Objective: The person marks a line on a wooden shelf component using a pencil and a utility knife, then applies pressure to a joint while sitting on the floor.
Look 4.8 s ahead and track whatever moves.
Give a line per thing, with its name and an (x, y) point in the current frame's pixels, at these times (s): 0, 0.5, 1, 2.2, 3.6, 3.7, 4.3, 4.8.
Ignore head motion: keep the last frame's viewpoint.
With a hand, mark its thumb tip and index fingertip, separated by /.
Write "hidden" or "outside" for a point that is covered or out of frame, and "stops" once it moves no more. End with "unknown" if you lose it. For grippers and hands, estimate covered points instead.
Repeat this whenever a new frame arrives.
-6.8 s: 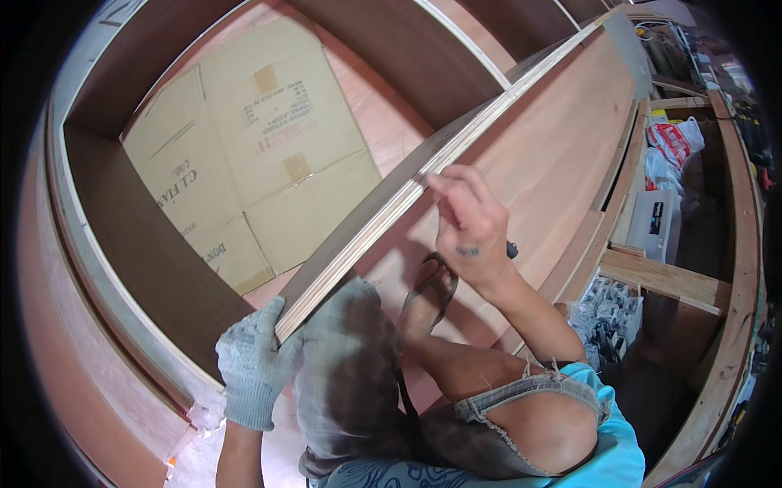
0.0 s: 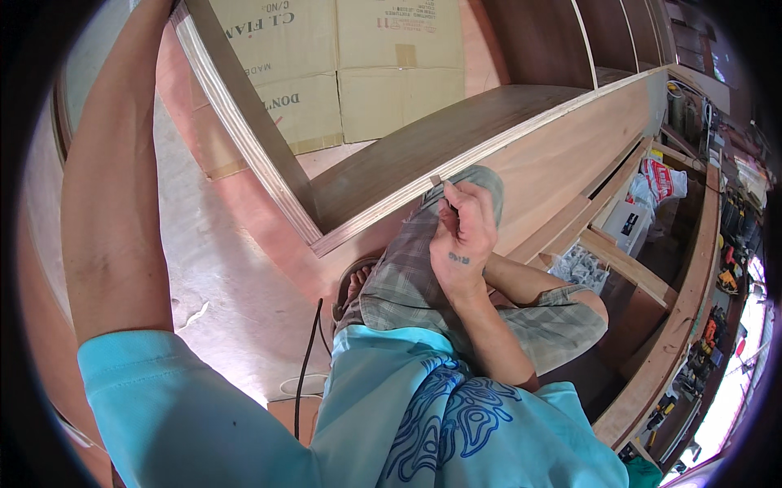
black and silver utility knife: (452, 212) (488, 196) (427, 246) hidden (530, 185) (511, 197) (436, 243) (478, 215)
right hand: (441, 214)/(438, 192) (477, 196)/(481, 168) (401, 252)/(388, 225) (411, 254)/(408, 233) (519, 173)/(521, 158) (501, 183)/(500, 166) (426, 232)/(424, 213) (464, 199)/(467, 183)

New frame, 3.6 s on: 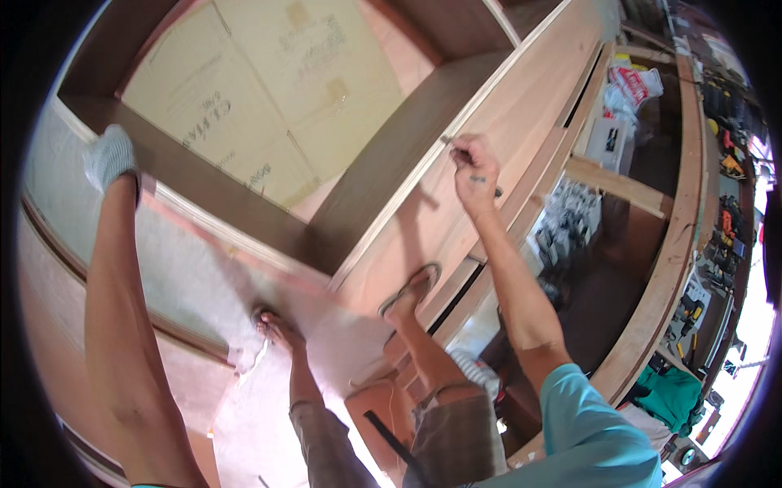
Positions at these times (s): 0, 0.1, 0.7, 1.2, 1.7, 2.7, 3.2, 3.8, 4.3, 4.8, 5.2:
black and silver utility knife: (470, 165) (457, 184) (408, 248) (431, 214) (435, 236) (425, 222) (420, 226) (403, 253) (375, 291) (360, 312) (388, 260)
left hand: (112, 130)/(109, 145) (108, 133)/(104, 147) (112, 124)/(106, 138) (111, 129)/(107, 142) (273, 175)/(278, 134) (358, 205)/(384, 185) (365, 195)/(390, 184) (338, 225)/(374, 210) (306, 272)/(339, 256) (297, 293)/(325, 279) (330, 236)/(348, 225)
right hand: (458, 158)/(453, 147) (445, 174)/(436, 164) (398, 241)/(389, 232) (417, 205)/(411, 195) (408, 228)/(406, 216) (398, 209)/(402, 198) (394, 213)/(394, 203) (381, 242)/(378, 231) (352, 286)/(348, 276) (338, 312)/(333, 304) (363, 252)/(361, 240)

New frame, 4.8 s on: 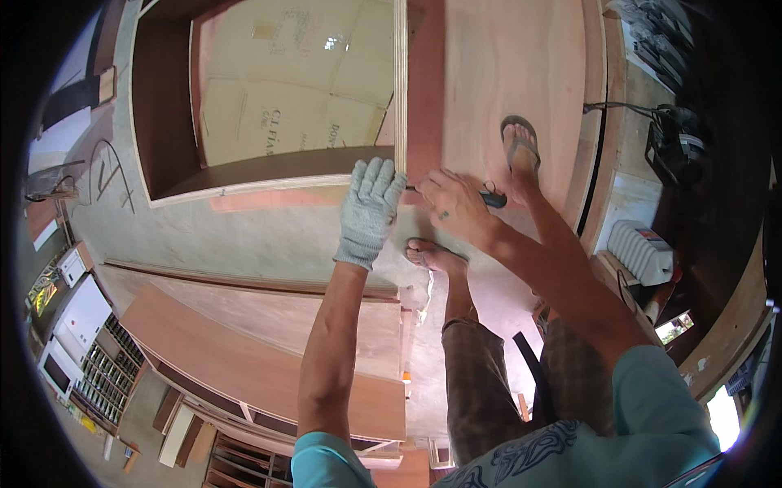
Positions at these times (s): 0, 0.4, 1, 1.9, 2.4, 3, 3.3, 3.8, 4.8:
black and silver utility knife: (458, 194) (457, 130) (455, 195) (463, 159) (453, 178) (467, 122) (469, 162) (462, 117) (500, 224)
left hand: (388, 198)/(402, 173) (384, 135)/(393, 119) (388, 196)/(399, 180) (391, 167)/(401, 151) (379, 189)/(392, 172) (398, 174)/(388, 165) (372, 168)/(376, 157) (388, 139)/(387, 104) (402, 38)/(378, 66)
right hand: (435, 201)/(425, 195) (427, 135)/(417, 125) (429, 204)/(420, 197) (435, 169)/(423, 161) (424, 188)/(416, 180) (441, 123)/(431, 113) (450, 170)/(439, 159) (427, 124)/(417, 113) (473, 222)/(464, 209)

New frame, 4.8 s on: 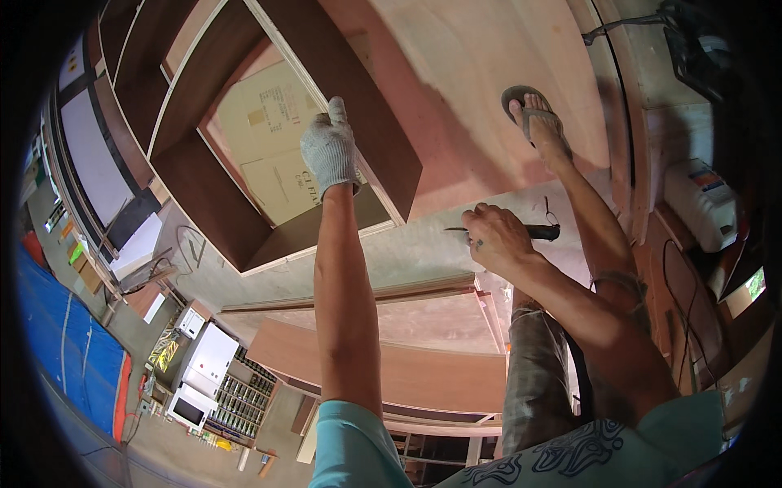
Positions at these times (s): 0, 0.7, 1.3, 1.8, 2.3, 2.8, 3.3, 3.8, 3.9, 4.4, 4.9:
black and silver utility knife: (511, 231) (437, 160) (470, 256) (609, 290) (639, 283) (625, 460) outside (240, 455) (223, 451) (183, 404) (132, 352)
left hand: (342, 103)/(343, 133) (482, 319)/(461, 301) (513, 377)/(502, 365) (444, 384)/(439, 374) (405, 385)/(401, 375) (338, 397)/(350, 386) outside/(145, 487) (227, 440)/(230, 436) (212, 432)/(212, 428) (256, 370)/(256, 365) (195, 324)/(201, 320)
right hand: (480, 238)/(472, 225) (421, 181)/(408, 177) (454, 262)/(443, 257) (597, 300)/(601, 267) (622, 290)/(635, 262) outside/(535, 458) outside/(134, 469) (234, 460)/(227, 444) (227, 458)/(221, 442) (174, 400)/(175, 393) (132, 355)/(131, 348)

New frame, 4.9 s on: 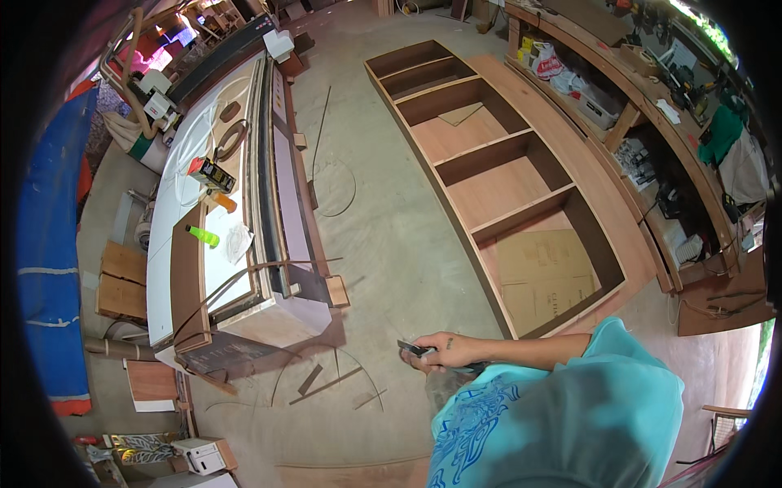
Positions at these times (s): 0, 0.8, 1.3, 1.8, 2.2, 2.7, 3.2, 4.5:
black and silver utility knife: (434, 356) (385, 178) (364, 117) (361, 104) (388, 111) (416, 125) (409, 105) (410, 112)
left hand: (397, 422)/(399, 423) (368, 142)/(376, 156) (338, 106)/(344, 116) (355, 91)/(362, 96) (381, 111)/(382, 116) (393, 129)/(394, 125) (391, 111)/(391, 111) (393, 118)/(392, 118)
right hand: (423, 363)/(412, 358) (379, 161)/(376, 171) (366, 111)/(362, 115) (361, 103)/(361, 108) (386, 117)/(390, 105) (410, 131)/(405, 127) (405, 107)/(398, 106) (405, 115)/(401, 113)

